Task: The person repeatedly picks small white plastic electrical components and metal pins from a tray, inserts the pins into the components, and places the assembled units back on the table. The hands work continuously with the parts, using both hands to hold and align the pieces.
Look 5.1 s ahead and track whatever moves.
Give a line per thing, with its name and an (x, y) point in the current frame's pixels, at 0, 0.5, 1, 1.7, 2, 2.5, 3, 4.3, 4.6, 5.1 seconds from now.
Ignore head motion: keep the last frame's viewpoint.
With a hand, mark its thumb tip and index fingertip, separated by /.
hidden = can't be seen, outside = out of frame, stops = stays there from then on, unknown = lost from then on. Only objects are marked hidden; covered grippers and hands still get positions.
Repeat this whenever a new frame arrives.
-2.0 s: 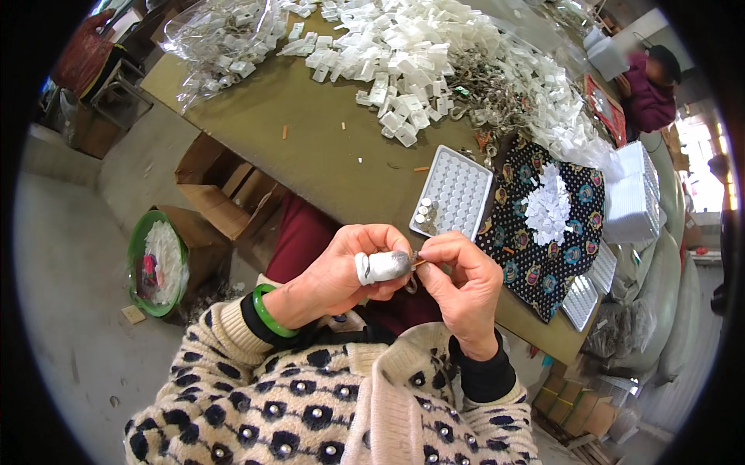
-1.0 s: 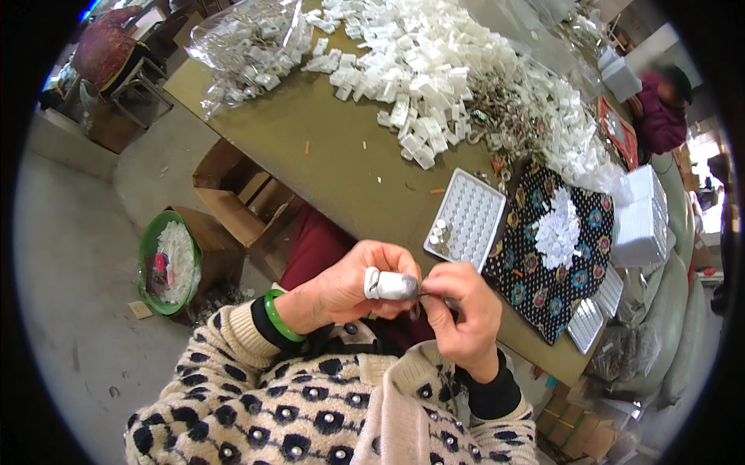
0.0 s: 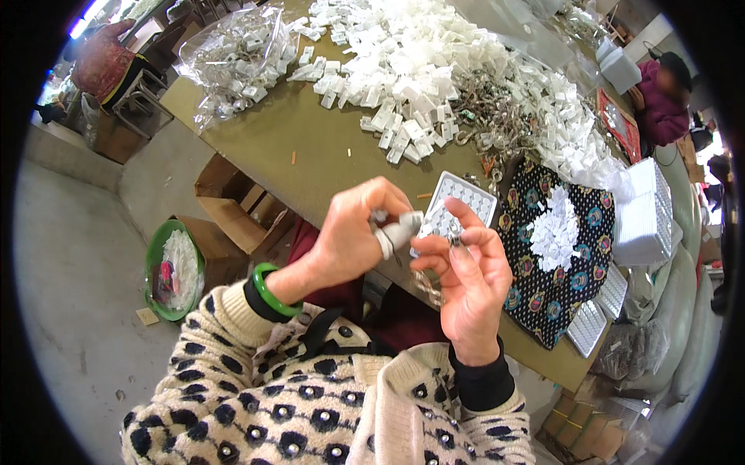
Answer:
small circuit module with coiled wire: (440, 267) (418, 300) (402, 293) (405, 296) (406, 285) (411, 278) (409, 278) (398, 276) (395, 277) (394, 293)
white hinged plastic case: (413, 222) (412, 272) (404, 265) (403, 268) (399, 264) (403, 260) (403, 269) (385, 257) (382, 257) (405, 286)
left hand: (409, 223)/(399, 215) (391, 276)/(410, 265) (379, 269)/(399, 257) (390, 293)/(394, 272) (394, 291)/(397, 266) (397, 278)/(395, 264) (399, 279)/(391, 270) (378, 267)/(383, 250) (370, 259)/(383, 249) (394, 304)/(395, 286)
right hand: (462, 246)/(461, 237) (433, 278)/(438, 268) (412, 298)/(416, 294) (412, 294)/(419, 287) (414, 291)/(418, 285) (416, 288)/(425, 283) (418, 280)/(422, 279) (405, 283)/(412, 281) (402, 283)/(405, 289) (400, 296)/(399, 285)

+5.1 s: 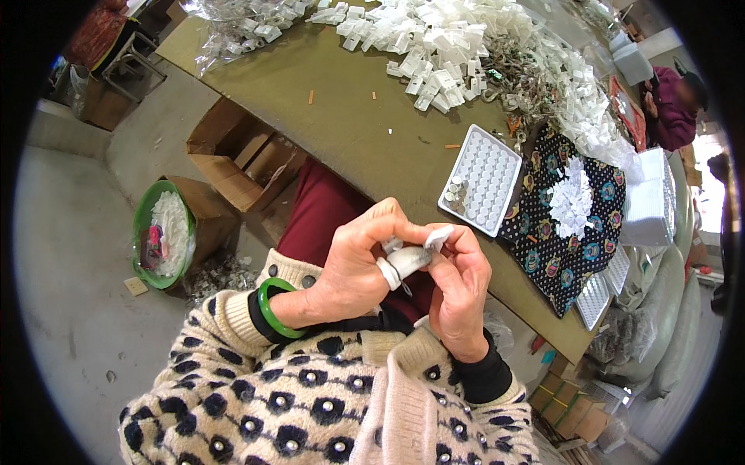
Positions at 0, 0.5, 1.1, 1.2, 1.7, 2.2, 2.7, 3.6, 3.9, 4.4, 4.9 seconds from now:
small circuit module with coiled wire: (423, 246) (422, 264) (405, 256) (408, 261) (419, 252) (439, 228) (437, 229) (421, 263) (424, 238) (423, 247) (422, 261)
white hinged plastic case: (436, 238) (427, 232) (416, 223) (422, 220) (425, 212) (443, 209) (447, 212) (430, 216) (439, 194) (442, 198) (445, 213)
left hand: (424, 258)/(428, 237) (419, 243)/(426, 231) (423, 228)/(416, 224) (422, 223)/(418, 220) (421, 222)/(427, 209) (435, 231)/(437, 209) (441, 236)/(442, 214) (423, 217)/(426, 212) (416, 202)/(430, 193) (421, 203)/(434, 195) (425, 217)/(436, 211)
right hand: (429, 250)/(429, 237) (473, 194)/(478, 183) (476, 202)/(474, 190) (467, 208)/(464, 194) (465, 202)/(469, 196) (459, 226)/(463, 215) (457, 232)/(454, 218) (470, 191)/(471, 175) (461, 184)/(464, 171) (452, 208)/(461, 198) (446, 228)/(455, 219)

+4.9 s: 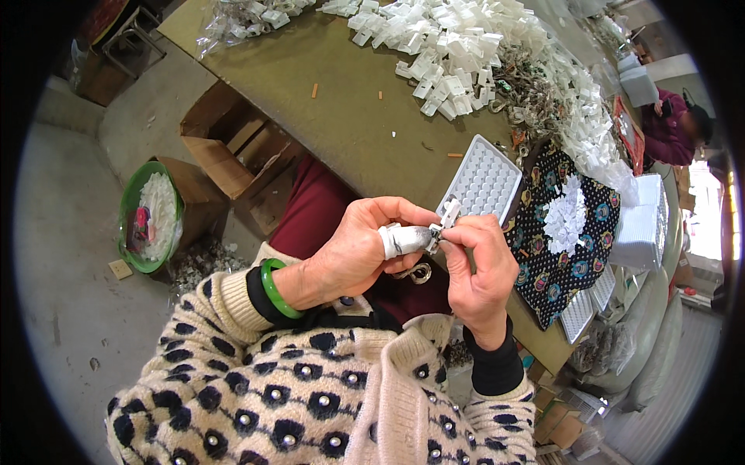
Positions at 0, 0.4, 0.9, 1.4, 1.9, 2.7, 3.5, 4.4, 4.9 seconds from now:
small circuit module with coiled wire: (417, 271) (421, 281) (421, 280) (415, 287) hidden hidden hidden hidden hidden
white hinged plastic case: (443, 224) (454, 238) (450, 239) (445, 244) (428, 253) (441, 248) (439, 256) (437, 244) hidden
left hand: (423, 227)/(434, 221) (434, 258)/(445, 239) (427, 235)/(437, 233) (427, 236)/(432, 229) (414, 230)/(421, 236) (423, 236)/(444, 226) (425, 242)/(441, 239) (427, 228)/(439, 225) (416, 209)/(436, 209)
right hand: (443, 239)/(454, 232) (447, 250)/(459, 218) (464, 233)/(468, 218) (433, 255)/(447, 231) (417, 268)/(433, 234) (540, 219)/(542, 219) (451, 258)/(455, 252) (512, 158)/(514, 150) (529, 143)/(531, 144)

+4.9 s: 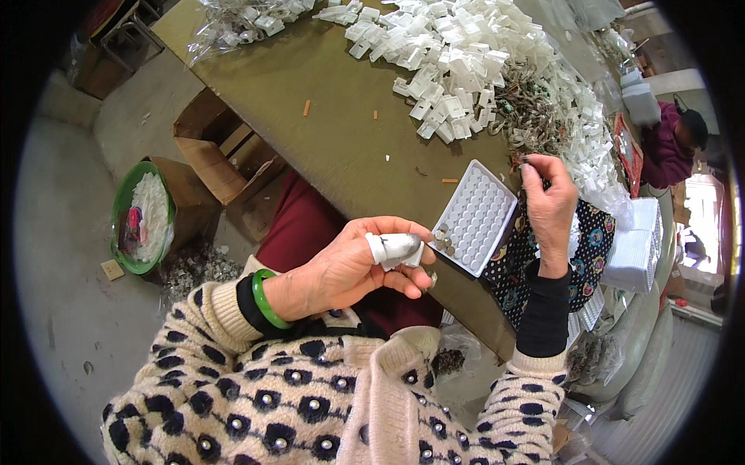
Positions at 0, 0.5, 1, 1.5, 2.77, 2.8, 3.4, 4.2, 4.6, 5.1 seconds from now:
small circuit module with coiled wire: (523, 162) (446, 253) (434, 281) (433, 284) (431, 298) (429, 300) (436, 272) (429, 281) (446, 281) (433, 279)
white hinged plastic case: hidden hidden hidden hidden hidden hidden hidden (414, 265) (439, 271) (424, 257)
left hand: (407, 238)/(428, 237) (423, 266)/(427, 247) (425, 285)/(428, 266) (422, 290)/(425, 274) (393, 269)/(406, 285) (391, 270)/(405, 285) (418, 103)/(415, 92) (420, 280)/(419, 255) (426, 292)/(440, 250) (409, 270)/(426, 255)
right hand: (527, 167)/(529, 167) (449, 263)/(464, 251) (434, 281)/(441, 272) (436, 283)/(442, 273) (426, 292)/(432, 287) (423, 293)/(432, 286) (438, 282)/(444, 272) (437, 286)/(441, 287) (449, 289)/(454, 281) (438, 286)/(446, 282)

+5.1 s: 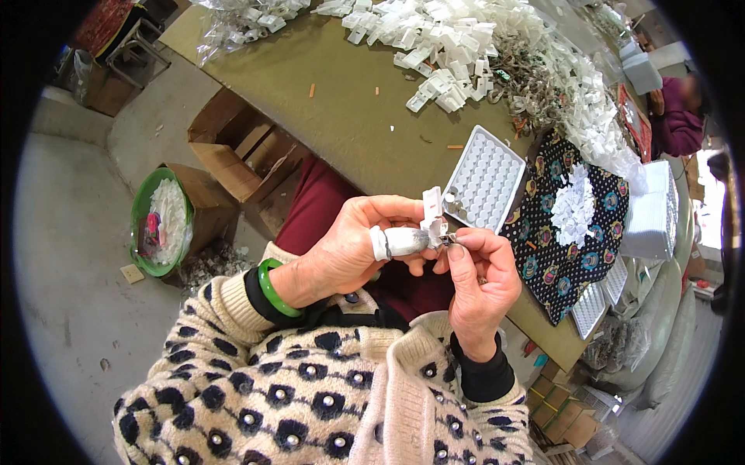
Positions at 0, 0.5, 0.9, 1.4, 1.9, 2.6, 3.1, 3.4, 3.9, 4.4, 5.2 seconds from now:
small circuit module with coiled wire: (446, 241) (439, 248) (439, 241) (436, 241) (430, 242) (423, 257) (402, 271) (417, 258) (426, 244) (438, 239) (413, 269)
white hinged plastic case: (434, 216) (435, 223) (431, 218) (421, 216) (416, 211) (423, 216) (409, 229) (429, 212) (438, 211) (444, 221) (430, 221)
left hand: (419, 229)/(436, 216) (424, 250)/(431, 228) (425, 242)/(430, 223) (414, 227)/(419, 212) (411, 226)/(411, 199) (406, 227)/(418, 217) (413, 235)/(414, 228) (417, 224)/(427, 210) (428, 231)/(432, 209) (435, 241)/(439, 219) (424, 234)/(422, 224)
right hand: (451, 248)/(459, 243) (448, 248)/(449, 244) (440, 250)/(447, 241) (438, 250)/(447, 243) (426, 245)/(435, 234) (466, 182)/(471, 181) (484, 209)/(486, 202) (470, 219)/(470, 208) (473, 213)/(477, 205) (454, 244)/(455, 227) (467, 210)/(469, 198)

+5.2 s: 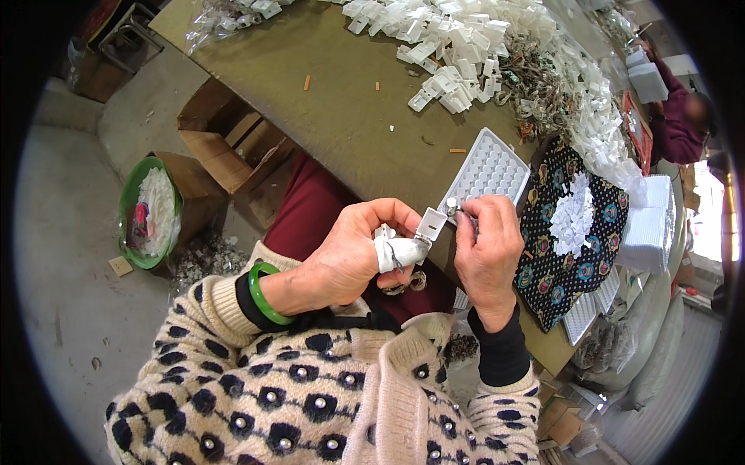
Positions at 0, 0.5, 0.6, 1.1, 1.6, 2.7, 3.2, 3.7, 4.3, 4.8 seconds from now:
small circuit module with coiled wire: (409, 280) (421, 265) (421, 265) (417, 269) (404, 285) (404, 293) (395, 296) (418, 288) (422, 289) (419, 279)
white hinged plastic case: (428, 230) (439, 220) (439, 218) (441, 221) (448, 235) (440, 252) (434, 266) (421, 256) (435, 262) (434, 255)
left hand: (422, 245)/(420, 233) (412, 223)/(433, 214) (413, 223)/(433, 214) (417, 229)/(432, 215) (420, 248)/(433, 234) (420, 250)/(427, 241) (423, 252)/(421, 256) (403, 244)/(407, 234) (419, 245)/(436, 240) (414, 234)/(433, 232)
right hand: (466, 216)/(469, 205) (473, 199)/(476, 185) (471, 198)/(476, 185) (450, 237)/(463, 231) (440, 255)/(456, 243) (447, 244)/(455, 234) (422, 270)/(436, 244) (495, 261)/(501, 241) (564, 187)/(565, 189) (474, 244)/(472, 236)

